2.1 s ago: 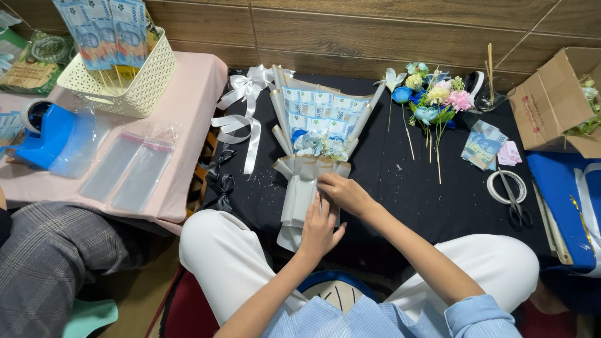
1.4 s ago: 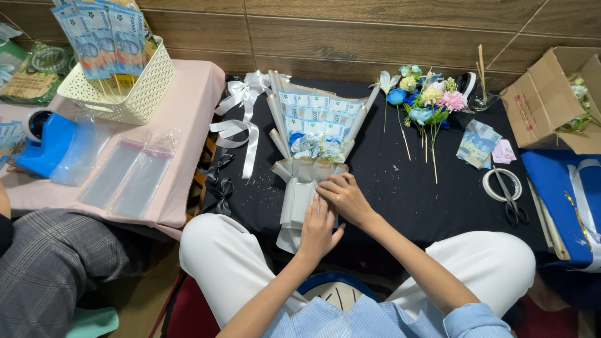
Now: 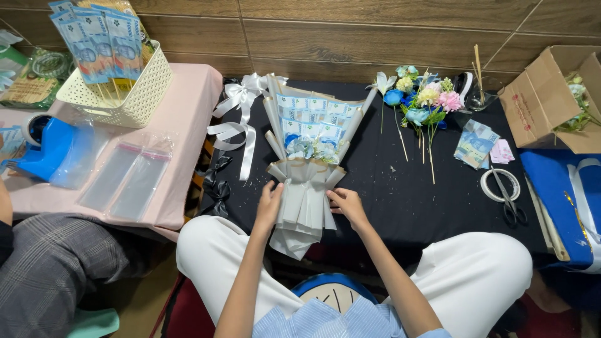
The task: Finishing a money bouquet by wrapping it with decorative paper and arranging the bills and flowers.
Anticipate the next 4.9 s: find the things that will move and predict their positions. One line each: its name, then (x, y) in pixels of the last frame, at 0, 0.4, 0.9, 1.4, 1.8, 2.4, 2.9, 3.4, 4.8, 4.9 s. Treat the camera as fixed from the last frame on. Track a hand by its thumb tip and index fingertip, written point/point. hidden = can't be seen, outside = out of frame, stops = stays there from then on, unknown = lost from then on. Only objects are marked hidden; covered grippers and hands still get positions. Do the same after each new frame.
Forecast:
money bouquet wrapped in grey paper: (309, 160) (309, 158) (333, 141) (333, 148) (316, 148) (322, 154) stops
left hand: (281, 184)/(272, 182) (301, 195)/(297, 192) (321, 189)/(319, 176) (326, 197)/(324, 179) (317, 195)/(307, 181) (323, 201)/(304, 189) stops
right hand: (325, 192)/(329, 192) (332, 185)/(334, 184) (359, 176)/(348, 187) (362, 186)/(351, 195) (352, 180)/(353, 169) (352, 174)/(347, 179) (355, 174)/(350, 181) (355, 182)/(363, 181) (349, 187)/(348, 176) (348, 187)/(349, 176)

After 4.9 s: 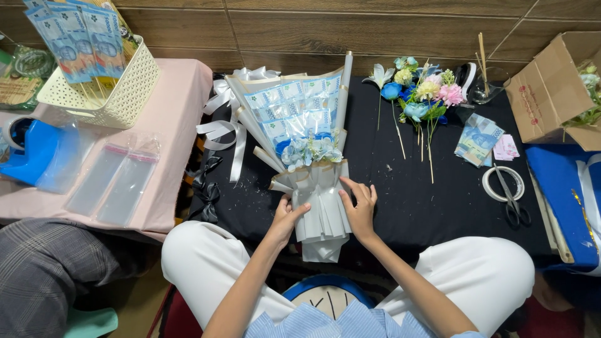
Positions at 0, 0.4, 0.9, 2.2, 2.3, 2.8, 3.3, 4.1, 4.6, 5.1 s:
left hand: (311, 206)/(294, 194) (311, 206)/(293, 194) (311, 207)/(293, 194) (307, 206)/(295, 192) (308, 206)/(296, 192) (308, 207)/(298, 192) (308, 208)/(303, 193) (304, 206)/(284, 196) (325, 166)/(323, 163) (323, 164)/(324, 164)
right hand: (340, 190)/(340, 179) (339, 190)/(339, 181) (339, 190)/(340, 181) (341, 190)/(339, 183) (341, 192)/(338, 184) (341, 189)/(346, 180) (341, 189)/(332, 199) (336, 185)/(332, 195) (334, 186)/(330, 198) (331, 191)/(324, 201)

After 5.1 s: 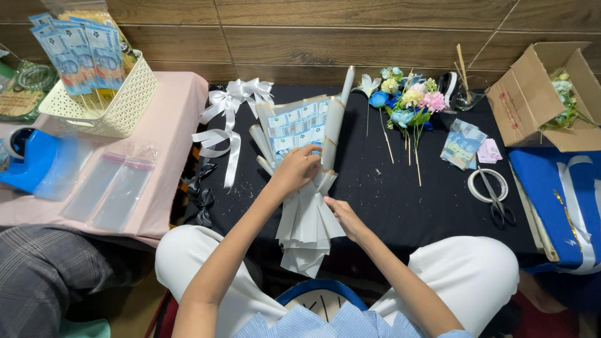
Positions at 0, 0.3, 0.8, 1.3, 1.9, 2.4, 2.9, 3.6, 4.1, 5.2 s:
left hand: (315, 170)/(316, 170) (314, 162)/(317, 160) (311, 179)/(311, 171) (312, 173)/(318, 169) (317, 171)/(313, 170) (317, 170)/(318, 168) (281, 173)/(275, 160) (298, 204)/(298, 204) (299, 205)/(296, 203) (299, 206)/(292, 187)
right hand: (324, 196)/(318, 207) (320, 199)/(315, 209) (319, 197)/(320, 211) (319, 197)/(317, 211) (321, 200)/(315, 205) (323, 200)/(316, 206) (325, 197)/(318, 205) (331, 189)/(325, 195) (333, 191)/(329, 194) (334, 191)/(330, 193)

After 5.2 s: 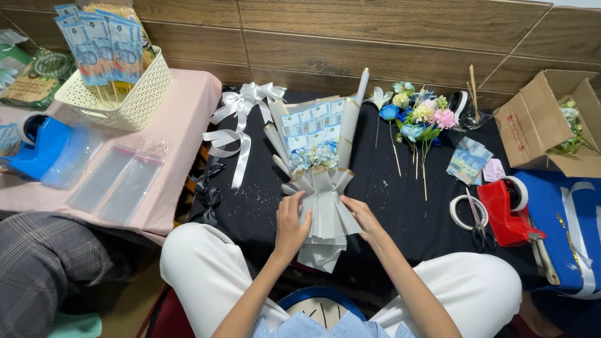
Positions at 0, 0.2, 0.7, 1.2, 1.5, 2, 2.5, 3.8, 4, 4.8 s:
left hand: (310, 211)/(305, 192) (329, 208)/(323, 203) (356, 222)/(346, 198) (362, 219)/(348, 196) (355, 220)/(344, 197) (339, 219)/(333, 199) (344, 212)/(337, 200) (332, 210)/(332, 197) stops
right hand: (343, 199)/(338, 201) (341, 199)/(337, 201) (346, 197)/(341, 199) (348, 195)/(345, 196) (344, 193)/(342, 195) (333, 196)/(332, 199) (349, 199)/(343, 200) (527, 217)/(521, 224) (529, 219)/(522, 222) (533, 224)/(530, 222)

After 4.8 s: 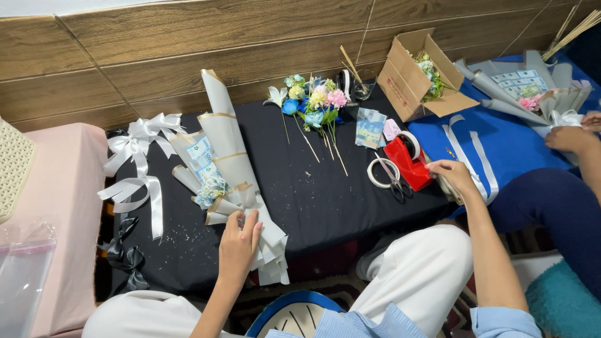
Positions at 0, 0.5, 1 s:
right hand: (431, 169)/(428, 168) (435, 167)/(433, 165) (435, 177)/(444, 168)

